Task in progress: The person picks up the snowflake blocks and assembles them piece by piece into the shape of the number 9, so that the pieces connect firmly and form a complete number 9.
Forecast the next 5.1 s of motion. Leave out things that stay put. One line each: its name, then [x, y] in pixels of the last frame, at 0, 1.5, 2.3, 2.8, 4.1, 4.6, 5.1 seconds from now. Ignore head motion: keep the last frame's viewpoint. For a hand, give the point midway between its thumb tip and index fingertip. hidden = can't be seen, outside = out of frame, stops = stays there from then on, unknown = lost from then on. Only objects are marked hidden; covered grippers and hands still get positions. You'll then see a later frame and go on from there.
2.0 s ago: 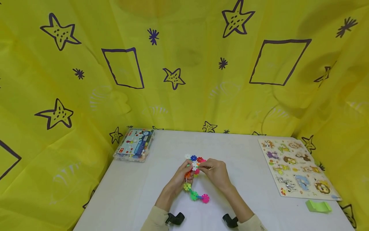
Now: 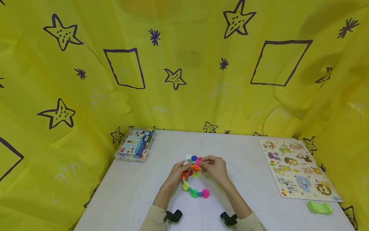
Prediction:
pink snowflake block: [199, 162] [198, 163] [195, 163] [192, 164] [191, 165] [191, 166] [188, 165]

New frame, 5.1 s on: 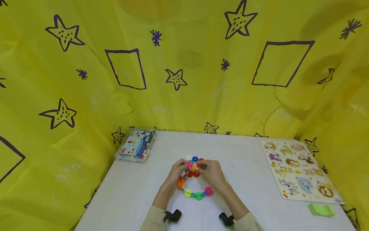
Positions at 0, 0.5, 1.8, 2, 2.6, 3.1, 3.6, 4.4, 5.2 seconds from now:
red snowflake block: hidden hidden [197, 164] [196, 164] [196, 165] [196, 166] [192, 164] [189, 166] [189, 166]

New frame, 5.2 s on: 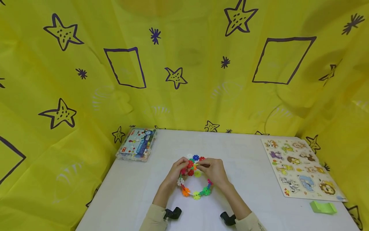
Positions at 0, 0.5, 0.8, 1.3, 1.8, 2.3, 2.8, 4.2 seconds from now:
yellow snowflake block: [197, 173] [197, 173] [197, 173] [197, 173] [197, 173] [197, 169] [197, 164] [195, 165]

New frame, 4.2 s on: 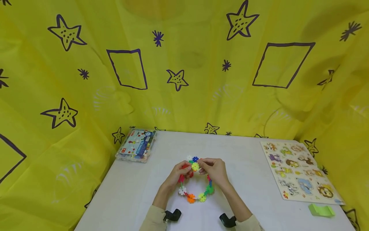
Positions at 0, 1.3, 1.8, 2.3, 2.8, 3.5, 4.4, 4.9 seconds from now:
pink snowflake block: [181, 179] [180, 182] [180, 182] [179, 183] [181, 184] stops
yellow snowflake block: [195, 167] [191, 166] [191, 166] [190, 165] [190, 166] [191, 166] [187, 165] [185, 164]
right hand: [201, 163] [202, 166] [204, 165] [199, 167] [198, 168] [199, 166] [209, 164] [204, 163]

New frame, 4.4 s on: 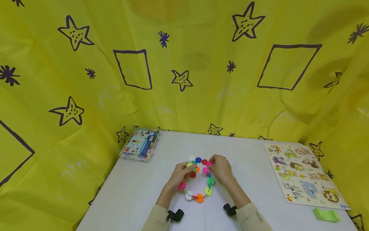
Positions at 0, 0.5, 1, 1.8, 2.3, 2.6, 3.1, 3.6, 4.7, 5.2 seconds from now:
pink snowflake block: [182, 186] [182, 186] [183, 187] [183, 187] [184, 187] [183, 188] [184, 191] [186, 192] stops
red snowflake block: hidden [185, 176] [184, 176] [185, 176] [184, 177] [183, 177] [182, 180] stops
yellow snowflake block: [190, 165] [188, 165] [187, 165] [188, 164] [188, 166] [186, 165] hidden hidden [184, 172] [185, 172]
pink snowflake block: [209, 164] [203, 163] [201, 165] [199, 166] [198, 166] [198, 165] [197, 166] [194, 165] stops
right hand: [212, 165] [207, 164] [204, 165] [204, 165] [202, 166] [207, 160] [211, 167] [205, 163] [202, 167] [201, 167]

